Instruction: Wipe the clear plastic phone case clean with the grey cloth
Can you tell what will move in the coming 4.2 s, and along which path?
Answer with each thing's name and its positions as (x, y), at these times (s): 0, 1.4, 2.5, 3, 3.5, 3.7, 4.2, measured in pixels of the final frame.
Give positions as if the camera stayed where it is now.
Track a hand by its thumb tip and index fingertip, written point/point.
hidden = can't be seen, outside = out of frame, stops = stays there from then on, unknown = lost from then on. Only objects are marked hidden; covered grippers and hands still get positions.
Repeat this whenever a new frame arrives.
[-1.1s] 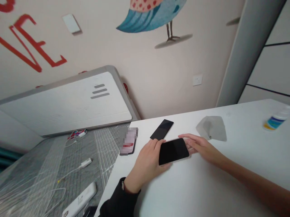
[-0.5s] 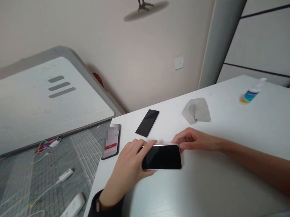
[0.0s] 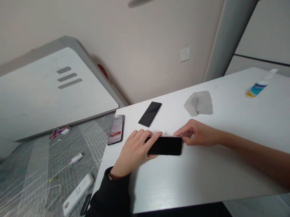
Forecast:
pink smartphone with black screen: (164, 145) (160, 134) (130, 124) (143, 112) (147, 114) (147, 114) (145, 117)
clear plastic phone case: (165, 145) (162, 135) (156, 130) (163, 132) (168, 133) (168, 136) (173, 134)
left hand: (157, 150)/(160, 134) (161, 144)/(153, 121) (128, 120)/(134, 111) (148, 112)/(142, 109) (152, 115)/(145, 111) (151, 117)/(144, 109) (172, 153)/(155, 130)
right hand: (179, 146)/(180, 150) (171, 137)/(169, 135) (172, 131)/(169, 132) unknown

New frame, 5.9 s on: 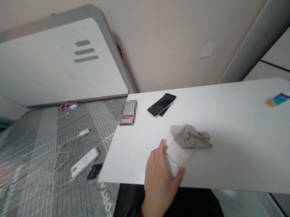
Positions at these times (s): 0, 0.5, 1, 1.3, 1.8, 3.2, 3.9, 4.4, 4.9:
grey cloth: (190, 136) (190, 136) (190, 136) (184, 137) (184, 136) (186, 152) (192, 134) (183, 128) (184, 131)
left hand: (176, 167)/(163, 141) (176, 167)/(164, 141) (176, 168)/(163, 141) (177, 169)/(164, 140) (176, 171)/(163, 140) (178, 169)/(165, 140) (178, 170)/(166, 140) (180, 169)/(170, 147) (179, 168)/(170, 146)

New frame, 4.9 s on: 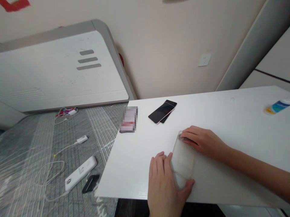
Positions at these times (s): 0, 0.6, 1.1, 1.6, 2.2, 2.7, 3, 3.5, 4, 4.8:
grey cloth: (187, 139) (185, 150) (187, 143) (190, 134) (182, 156) (188, 140) (187, 142) (186, 148) (183, 165) (192, 135)
right hand: (185, 138)/(181, 137) (185, 147)/(179, 150) (187, 148)/(178, 148) (193, 137)/(184, 135) (183, 154)/(179, 156) (188, 144)/(180, 146) (187, 145)/(179, 147) (187, 143)/(180, 144) (185, 165)/(179, 167) (191, 143)/(185, 146)

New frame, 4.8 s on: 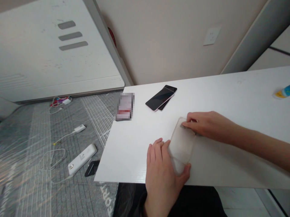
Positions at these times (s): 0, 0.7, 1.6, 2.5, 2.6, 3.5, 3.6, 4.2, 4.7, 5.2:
clear plastic phone case: (182, 145) (182, 146) (171, 138) (185, 160) (187, 162) (187, 160) (187, 161) (187, 157) (187, 156) (187, 159)
grey cloth: (191, 123) (182, 140) (212, 114) (204, 128) (200, 140) (192, 140) (193, 139) (198, 154) (195, 156) (211, 142)
left hand: (181, 163)/(171, 143) (181, 163)/(171, 143) (160, 158)/(155, 143) (193, 197)/(171, 158) (191, 188)/(169, 158) (197, 187)/(172, 161) (198, 189)/(174, 162) (196, 184)/(169, 163) (192, 184)/(167, 166) (199, 187)/(167, 164)
right hand: (191, 131)/(183, 134) (185, 134)/(180, 137) (204, 99)/(197, 104) (194, 125)/(189, 122) (192, 139)/(185, 135) (195, 146)/(183, 144) (196, 145)/(184, 142) (198, 169)/(181, 158) (196, 214)/(177, 172) (211, 183)/(196, 157)

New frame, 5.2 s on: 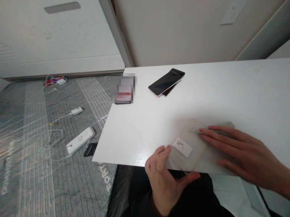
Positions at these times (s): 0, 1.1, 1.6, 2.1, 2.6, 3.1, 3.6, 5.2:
clear plastic phone case: (188, 146) hidden (184, 138) (185, 134) (186, 142) (188, 142) (188, 141) (182, 144)
grey cloth: (217, 131) (203, 132) (226, 135) (218, 137) (210, 140) (209, 125) (188, 144) (190, 128)
right hand: (211, 170)/(199, 146) (193, 167)/(188, 138) (216, 138)/(208, 129) (204, 149)/(184, 143) (212, 133)/(197, 127) (204, 124)/(194, 122) (188, 140)/(179, 141) (194, 136)/(181, 139)

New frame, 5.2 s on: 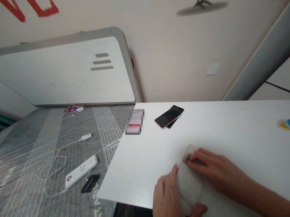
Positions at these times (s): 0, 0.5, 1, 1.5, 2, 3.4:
clear plastic phone case: (190, 178) (189, 175) (189, 172) (192, 174) (196, 184) (206, 184)
grey cloth: (195, 160) (191, 166) (187, 172) (188, 172) (191, 189) (218, 187)

